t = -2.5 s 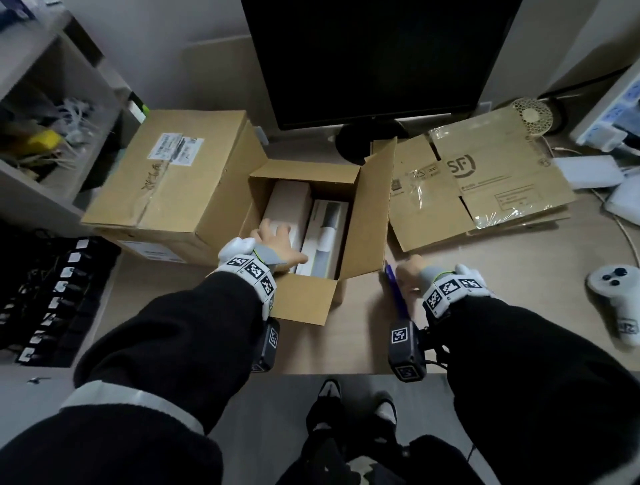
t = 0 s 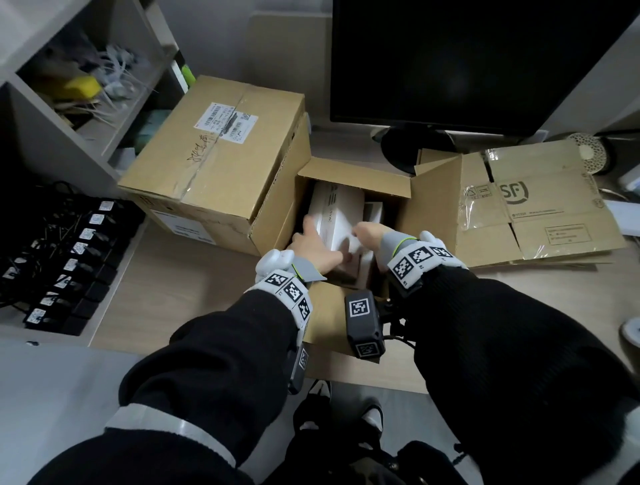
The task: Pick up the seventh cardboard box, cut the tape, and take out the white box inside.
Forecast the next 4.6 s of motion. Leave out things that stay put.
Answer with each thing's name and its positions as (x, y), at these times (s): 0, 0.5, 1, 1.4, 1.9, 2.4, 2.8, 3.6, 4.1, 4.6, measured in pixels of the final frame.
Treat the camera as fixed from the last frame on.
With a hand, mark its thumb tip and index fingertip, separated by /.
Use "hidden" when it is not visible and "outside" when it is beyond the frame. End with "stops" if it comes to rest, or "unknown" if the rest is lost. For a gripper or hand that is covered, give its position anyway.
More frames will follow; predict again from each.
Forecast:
stack of white product boxes: (340, 225) (341, 222) (342, 222) (348, 211) (341, 107) (199, 18) outside outside outside outside
left hand: (345, 252)/(309, 214) (340, 243)/(303, 211) (335, 233)/(300, 212) (342, 212)/(332, 207) (319, 114)/(322, 115) (137, 14)/(171, 31) outside outside outside outside

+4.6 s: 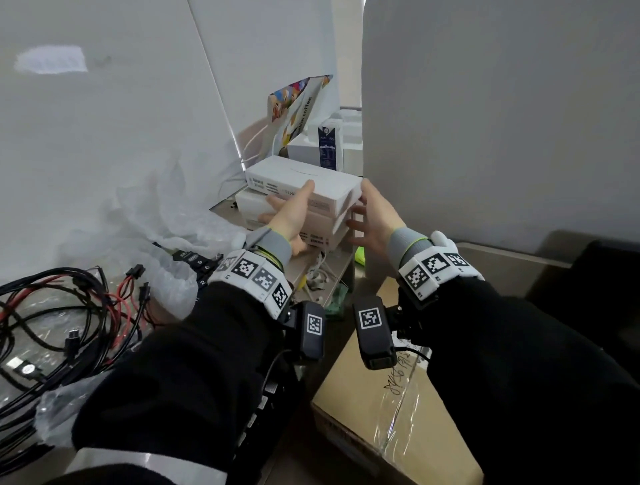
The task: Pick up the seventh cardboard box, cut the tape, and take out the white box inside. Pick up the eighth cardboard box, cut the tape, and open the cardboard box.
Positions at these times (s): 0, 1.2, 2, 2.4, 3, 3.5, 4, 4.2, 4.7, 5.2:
stack of white product boxes: (300, 200) (300, 179) (310, 170) stops
left hand: (316, 176)/(268, 190) (306, 155)/(310, 171) (477, 280)/(477, 308) outside/(592, 425) outside outside outside outside outside outside
right hand: (356, 183)/(344, 199) (340, 169)/(341, 178) (538, 300)/(511, 311) outside outside outside outside outside outside outside

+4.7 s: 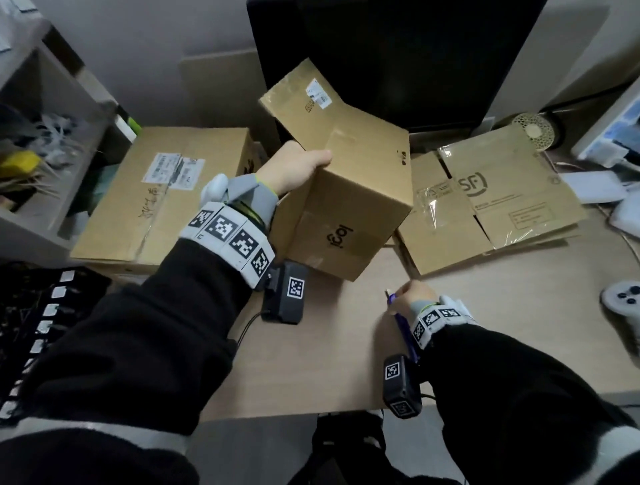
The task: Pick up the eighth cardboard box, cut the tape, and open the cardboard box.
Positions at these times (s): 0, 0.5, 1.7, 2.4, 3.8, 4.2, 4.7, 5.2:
small brown Logi cardboard box: (345, 185) (333, 198) (342, 203) (356, 220) (324, 239) (323, 245) stops
blue utility knife: (401, 320) (400, 302) (441, 196) (433, 205) (372, 209) (325, 276) (304, 292) (302, 295)
left hand: (331, 154)/(310, 167) (301, 172)/(305, 181) (275, 175)/(258, 202) (328, 209)/(305, 207) (337, 234)/(334, 195) (340, 238)/(337, 200) (326, 243)/(331, 208) (325, 244)/(331, 209)
right hand: (393, 310)/(398, 307) (392, 304)/(395, 305) (433, 198)/(422, 200) (422, 183)/(417, 187) (375, 209)/(364, 219) (330, 274)/(328, 270) (316, 290)/(320, 286) (316, 291)/(320, 290)

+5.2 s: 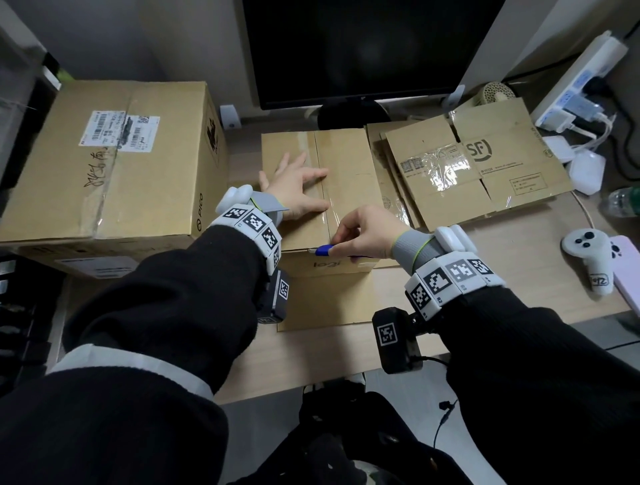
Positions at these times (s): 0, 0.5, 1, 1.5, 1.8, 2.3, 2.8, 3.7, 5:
blue utility knife: (335, 250) (352, 251) (376, 252) (419, 243) (418, 187) (366, 127) (317, 116) (309, 134) (353, 139)
left hand: (328, 206)/(329, 170) (327, 205)/(327, 170) (328, 206)/(329, 172) (327, 207)/(329, 177) (327, 185)/(325, 169) (330, 149)/(285, 131) (324, 152)/(289, 139) (326, 150)/(288, 141) (320, 150)/(303, 138)
right hand: (329, 253)/(335, 250) (344, 253)/(348, 252) (365, 252)/(371, 253) (394, 237)/(399, 242) (405, 163)/(395, 179) (354, 110)/(350, 128) (318, 108)/(309, 113) (307, 126)/(297, 133) (326, 121)/(331, 130)

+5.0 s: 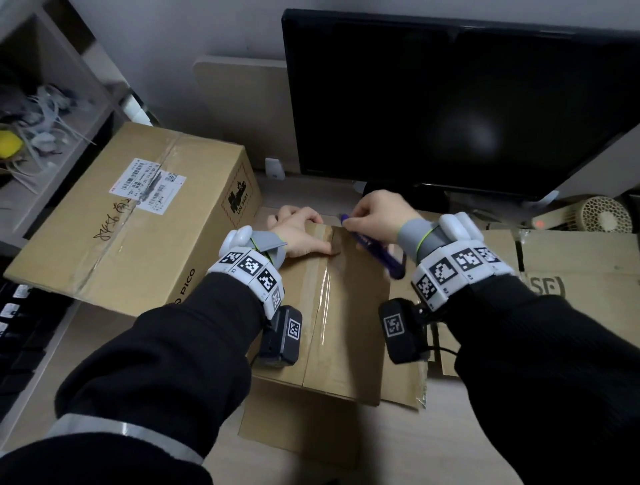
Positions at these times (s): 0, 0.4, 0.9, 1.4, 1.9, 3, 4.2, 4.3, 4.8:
small brown Logi cardboard box: (325, 315) (320, 314) (312, 316) (311, 314) (315, 310) (313, 318) (319, 319) (319, 319) (323, 325)
blue utility knife: (373, 248) (353, 270) (341, 275) (338, 294) (334, 326) (317, 409) (325, 465) (334, 451) (366, 314)
left hand: (334, 247)/(322, 226) (328, 242)/(325, 225) (321, 235)/(326, 224) (318, 236)/(326, 223) (319, 234)/(326, 215) (338, 299)/(355, 250) (338, 311)/(355, 250) (340, 309)/(356, 252) (337, 286)/(325, 219)
right hand: (347, 222)/(352, 230) (337, 235)/(347, 236) (332, 233)/(343, 240) (332, 250)/(340, 257) (327, 283)/(333, 288) (314, 361)/(317, 367) (313, 411)/(315, 421) (321, 395)/(325, 404) (338, 328)/(358, 326)

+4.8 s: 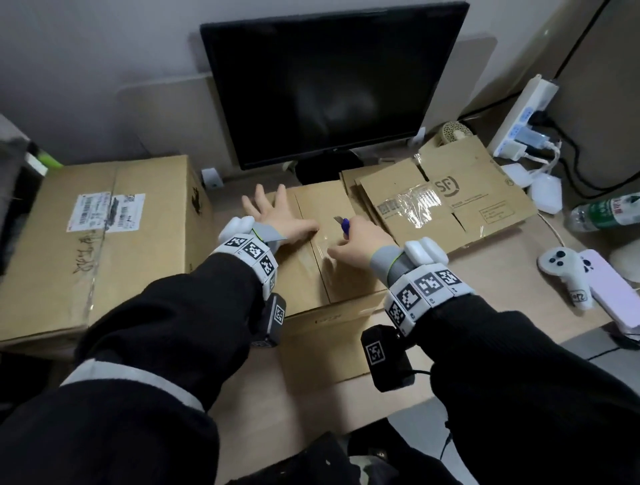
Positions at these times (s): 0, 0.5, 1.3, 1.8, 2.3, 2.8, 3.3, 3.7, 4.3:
small brown Logi cardboard box: (318, 260) (309, 260) (316, 265) (317, 260) (304, 253) (313, 189) (356, 180) (368, 202) (356, 248)
blue utility knife: (347, 228) (317, 218) (323, 220) (323, 221) (352, 204) (397, 158) (445, 110) (425, 182) (416, 208)
left hand: (315, 227)/(281, 185) (308, 223)/(272, 189) (307, 239)/(280, 193) (303, 218)/(264, 194) (260, 208)/(251, 233) (243, 86)/(232, 105) (348, 63)/(337, 83) (407, 112)/(374, 145) (375, 174)/(385, 164)
right hand: (332, 248)/(345, 241) (297, 252)/(326, 220) (306, 256)/(327, 222) (299, 226)/(326, 226) (313, 209)/(327, 201) (370, 144)/(376, 142) (421, 166)/(453, 122) (381, 219)/(426, 190) (360, 232)/(412, 209)

